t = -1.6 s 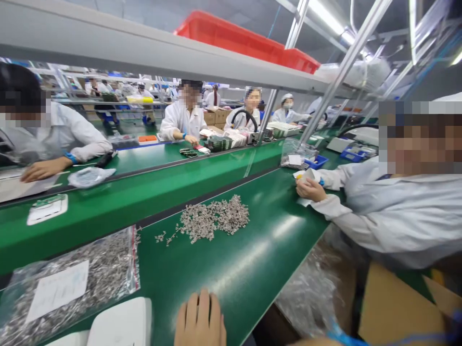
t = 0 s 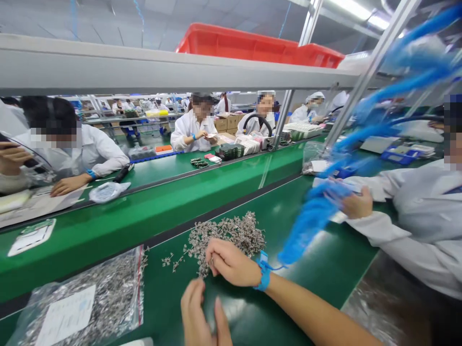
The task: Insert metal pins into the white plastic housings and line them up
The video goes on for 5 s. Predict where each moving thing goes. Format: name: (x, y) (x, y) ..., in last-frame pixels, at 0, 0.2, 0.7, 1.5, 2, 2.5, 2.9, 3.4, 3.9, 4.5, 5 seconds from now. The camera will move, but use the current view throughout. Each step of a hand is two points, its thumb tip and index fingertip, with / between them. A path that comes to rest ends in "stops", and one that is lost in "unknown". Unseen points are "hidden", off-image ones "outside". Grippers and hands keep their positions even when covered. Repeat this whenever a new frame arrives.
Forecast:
small bunch of metal pins: hidden (213, 261) (208, 272) (214, 264) (223, 264) hidden hidden hidden hidden hidden hidden
left hand: (214, 289)/(201, 271) (214, 262)/(209, 250) (212, 261)/(214, 258) (221, 263)/(218, 262) (223, 267)/(226, 266) (226, 268)/(230, 271) (223, 268)/(226, 270) (217, 267)/(220, 266) (225, 274)/(224, 286) (232, 282)/(230, 291) (223, 274)/(224, 288)
right hand: (214, 255)/(210, 262) (215, 253)/(212, 252) (220, 248)/(221, 247) (218, 259)/(214, 259) (225, 261)/(222, 260) (231, 256)/(227, 266) (230, 259)/(221, 265) (226, 268)/(218, 266) (227, 270)/(226, 275) (227, 269)/(233, 275) (231, 276)/(226, 278)

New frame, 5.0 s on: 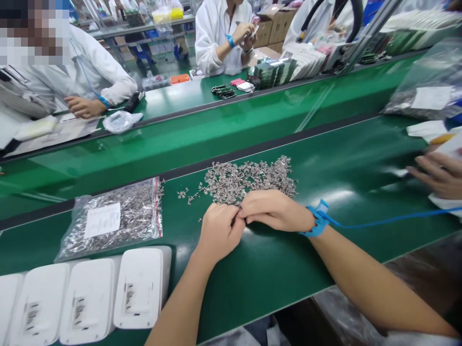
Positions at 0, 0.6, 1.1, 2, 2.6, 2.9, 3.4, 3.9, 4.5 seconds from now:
white plastic housing: (449, 149) (449, 149) (449, 149) (329, 184) (304, 234) (277, 250) (270, 251) (268, 251) (276, 249)
left hand: (239, 213)/(238, 225) (237, 211)/(234, 224) (247, 223)/(242, 237) (255, 212)/(247, 193) (316, 277)/(302, 255) (298, 295)/(282, 275) (295, 297)/(282, 276) (290, 292)/(281, 278) (290, 287)/(283, 274)
right hand: (249, 218)/(243, 219) (243, 217)/(248, 221) (256, 215)/(245, 228) (349, 189)/(344, 181) (317, 224)/(309, 226) (278, 239)/(280, 243) (272, 238)/(274, 242) (283, 260)/(273, 253) (289, 263)/(270, 257)

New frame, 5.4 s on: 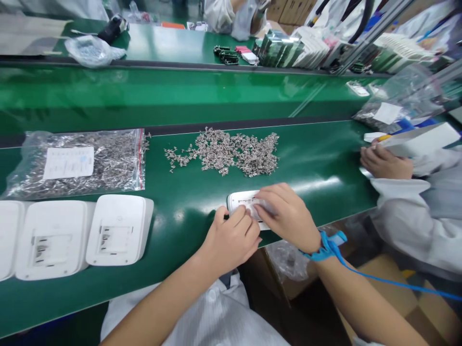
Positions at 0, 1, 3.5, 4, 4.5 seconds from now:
white plastic housing: (249, 208) (249, 212) (60, 257) stops
white plastic housing: (419, 141) (419, 141) hidden (351, 175) (317, 191)
left hand: (258, 234)/(254, 222) (255, 235)/(253, 227) (178, 201)/(160, 186) (175, 168)/(176, 157) (168, 154)/(172, 152)

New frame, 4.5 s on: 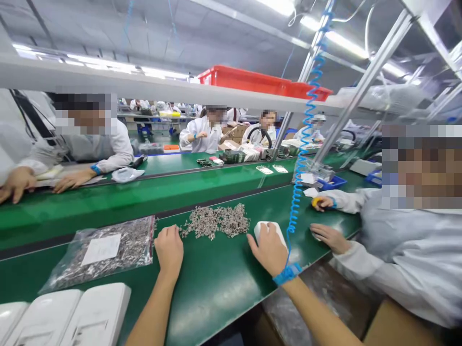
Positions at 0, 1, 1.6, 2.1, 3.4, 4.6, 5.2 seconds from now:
white plastic housing: (271, 237) (229, 259) (229, 259) (229, 259) (228, 258) (232, 263) (227, 262)
small bunch of metal pins: hidden (186, 223) (188, 226) (197, 226) hidden hidden hidden
left hand: (175, 230)/(177, 229) (184, 221)/(180, 220) (187, 225)/(188, 224) (197, 230)/(197, 227) (211, 243)/(211, 239) (218, 251)/(213, 254) (218, 250)/(213, 253)
right hand: (251, 234)/(258, 226) (193, 226)/(189, 221) (193, 229)/(189, 225) (198, 228)/(196, 224) (222, 237)/(223, 239) (223, 257)/(225, 248) (228, 257)/(223, 253)

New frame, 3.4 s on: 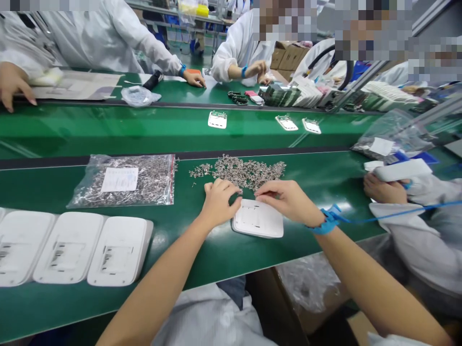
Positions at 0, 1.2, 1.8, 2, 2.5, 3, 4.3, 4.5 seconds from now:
white plastic housing: (258, 218) (258, 221) (252, 219) (253, 218) (250, 217) (252, 218) (248, 242) (243, 239)
left hand: (238, 197)/(239, 193) (244, 206)/(238, 208) (244, 205)/(238, 206) (243, 203)/(237, 204) (243, 202)/(237, 204) (243, 203)/(239, 206) (228, 224)/(227, 228) (220, 231)/(217, 232)
right hand: (256, 195)/(256, 197) (248, 212)/(252, 205) (258, 216)/(251, 211) (257, 214)/(252, 210) (254, 215)/(255, 212) (257, 217)/(252, 212) (303, 204)/(294, 206) (303, 207)/(296, 207)

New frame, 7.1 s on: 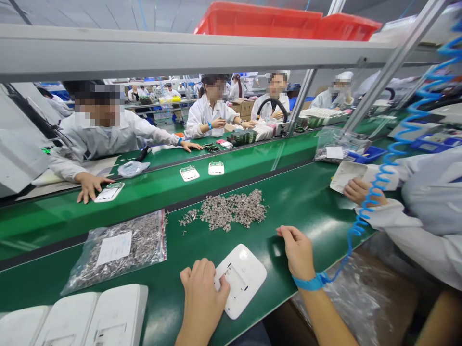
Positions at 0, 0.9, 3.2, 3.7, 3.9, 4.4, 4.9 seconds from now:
white plastic housing: (240, 280) (242, 280) (157, 337) stops
left hand: (215, 274)/(214, 282) (215, 274)/(216, 282) (244, 301)/(249, 311) (246, 301)/(253, 310) (244, 300)/(252, 309) (246, 295)/(251, 306) (238, 294)/(234, 281)

